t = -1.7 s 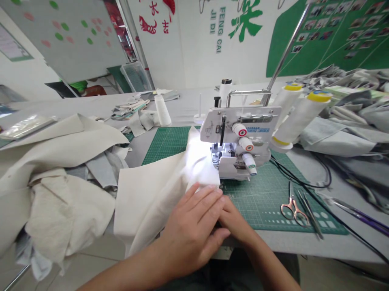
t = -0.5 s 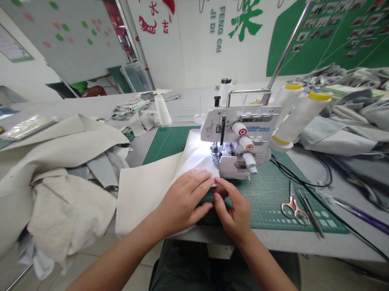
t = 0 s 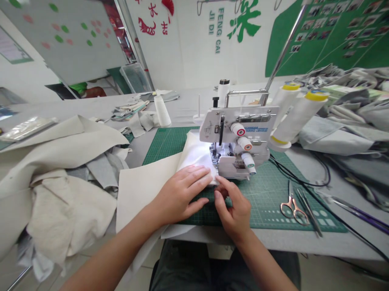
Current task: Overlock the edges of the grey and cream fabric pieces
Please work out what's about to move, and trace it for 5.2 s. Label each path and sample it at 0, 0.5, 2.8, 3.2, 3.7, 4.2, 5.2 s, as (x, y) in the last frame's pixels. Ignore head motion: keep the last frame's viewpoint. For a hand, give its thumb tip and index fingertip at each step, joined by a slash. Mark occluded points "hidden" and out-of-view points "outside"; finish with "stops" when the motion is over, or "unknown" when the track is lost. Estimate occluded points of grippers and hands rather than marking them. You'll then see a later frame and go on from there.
cream fabric piece: (167, 174) (165, 173) (169, 202) (170, 198) (165, 206) (167, 208) (170, 206)
left hand: (206, 200)/(214, 180) (207, 193)/(216, 172) (214, 104)/(225, 114) (216, 105)/(219, 111) (204, 162)/(208, 158) (205, 178)/(213, 168) (199, 169)/(204, 150)
right hand: (217, 193)/(215, 178) (218, 192)/(216, 178) (182, 191)/(179, 182) (183, 188)/(180, 186) (197, 198)/(191, 199) (197, 206)/(191, 209) (210, 194)/(203, 175)

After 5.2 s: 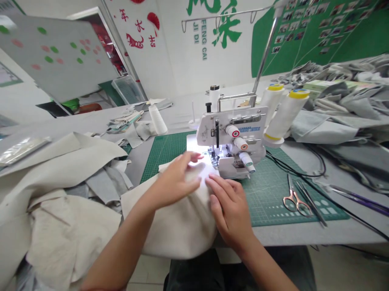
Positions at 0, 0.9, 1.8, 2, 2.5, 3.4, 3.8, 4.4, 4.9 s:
cream fabric piece: (176, 214) (176, 210) (166, 196) (166, 198) (166, 197) (172, 196) stops
left hand: (201, 174)/(203, 155) (205, 123)/(205, 118) (211, 191)/(214, 178) (210, 190)/(214, 178) (212, 190)/(214, 177) (221, 212)/(222, 190) (224, 212)/(222, 186) (227, 206)/(222, 180) (222, 220)/(221, 191)
right hand: (214, 197)/(205, 179) (207, 198)/(203, 180) (208, 204)/(209, 212) (209, 205)/(210, 214) (210, 204)/(210, 214) (214, 206)/(212, 211) stops

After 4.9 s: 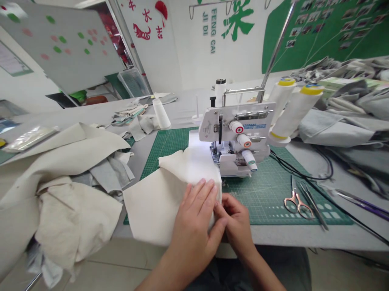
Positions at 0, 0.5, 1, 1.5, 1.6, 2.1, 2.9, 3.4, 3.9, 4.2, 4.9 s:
cream fabric piece: (171, 188) (172, 187) (172, 185) (174, 184) (174, 185) (174, 183) (175, 182) (175, 181) (173, 181) (173, 181) (176, 178)
left hand: (219, 215)/(219, 187) (219, 213)/(221, 187) (222, 202)/(219, 176) (219, 212)/(221, 186) (219, 210)/(221, 184) (222, 200)/(218, 174) (221, 212)/(217, 184) (222, 203)/(217, 176) (222, 195)/(216, 169) (222, 191)/(216, 166) (222, 210)/(216, 181)
right hand: (212, 201)/(212, 207) (213, 201)/(212, 206) (212, 203)/(211, 207) (212, 201)/(207, 205) (212, 201)/(207, 206) (212, 203)/(209, 207) (211, 201)/(206, 204) (212, 202)/(213, 213) stops

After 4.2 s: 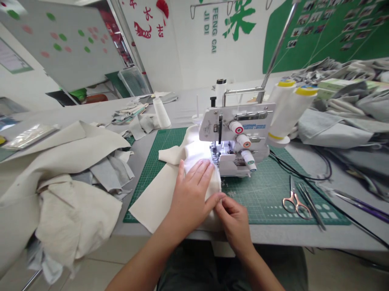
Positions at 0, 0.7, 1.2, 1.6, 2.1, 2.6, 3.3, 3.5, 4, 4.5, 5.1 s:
cream fabric piece: (173, 179) (176, 177) (175, 175) (174, 174) (178, 171) (179, 170) (183, 164) (182, 167) (180, 164) (180, 161) (178, 160)
left hand: (221, 190)/(215, 166) (221, 209)/(216, 180) (221, 200)/(215, 172) (220, 191)/(215, 167) (217, 206)/(216, 181) (217, 200)/(214, 176) (216, 195)/(215, 176) (219, 210)/(221, 191) (218, 205)/(217, 181) (214, 200)/(215, 179) (212, 195)/(215, 176)
right hand: (213, 199)/(214, 214) (213, 199)/(213, 213) (212, 201)/(210, 212) (213, 199)/(213, 213) (211, 200)/(210, 213) (211, 201)/(212, 217) (215, 198)/(210, 214) (214, 198)/(211, 211) (214, 199)/(206, 202) stops

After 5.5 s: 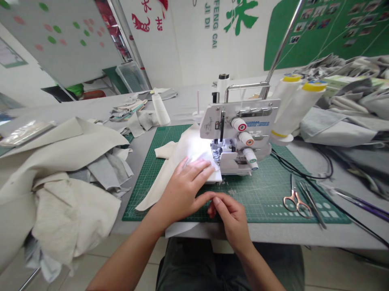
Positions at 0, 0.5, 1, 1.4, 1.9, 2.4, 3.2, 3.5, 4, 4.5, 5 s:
cream fabric piece: (177, 158) (175, 158) (174, 158) (171, 160) (171, 152) (169, 175) (171, 176) (167, 183) (183, 202) (189, 212) (187, 203)
left hand: (213, 192)/(216, 169) (215, 189)/(215, 164) (222, 190)/(214, 158) (226, 190)/(214, 155) (208, 168)/(209, 155) (219, 92)/(227, 112) (227, 98)/(225, 103) (198, 123)/(199, 128) (217, 178)/(216, 163) (224, 191)/(220, 165) (209, 168)/(208, 154)
right hand: (214, 198)/(206, 203) (214, 198)/(209, 207) (214, 197)/(209, 209) (214, 198)/(208, 208) (180, 205)/(178, 183) (180, 205)/(180, 177) (181, 206)/(179, 179) (187, 207)/(182, 183) (219, 210)/(210, 203) (241, 205)/(232, 198) (211, 192)/(209, 172)

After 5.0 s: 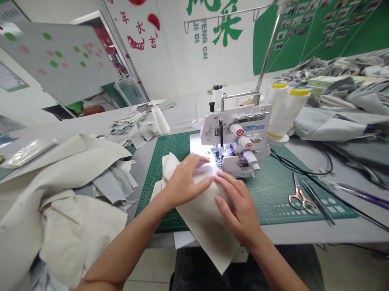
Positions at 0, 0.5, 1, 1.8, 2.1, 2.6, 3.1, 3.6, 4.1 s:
cream fabric piece: (196, 210) (196, 204) (198, 222) (202, 224) (203, 222) (204, 221) (186, 183) (185, 181) (185, 178)
left hand: (213, 173)/(211, 160) (217, 128)/(213, 116) (217, 178)/(214, 165) (223, 192)/(220, 169) (223, 191)/(220, 169) (223, 187)/(220, 166) (229, 207)/(223, 181) (230, 202)/(221, 176) (230, 194)/(220, 170)
right hand: (218, 197)/(214, 177) (216, 197)/(214, 177) (218, 197)/(215, 178) (223, 209)/(221, 214) (223, 210)/(222, 217) (224, 211)/(221, 217) (222, 214)/(220, 225) (222, 216)/(236, 235) (220, 216)/(223, 230)

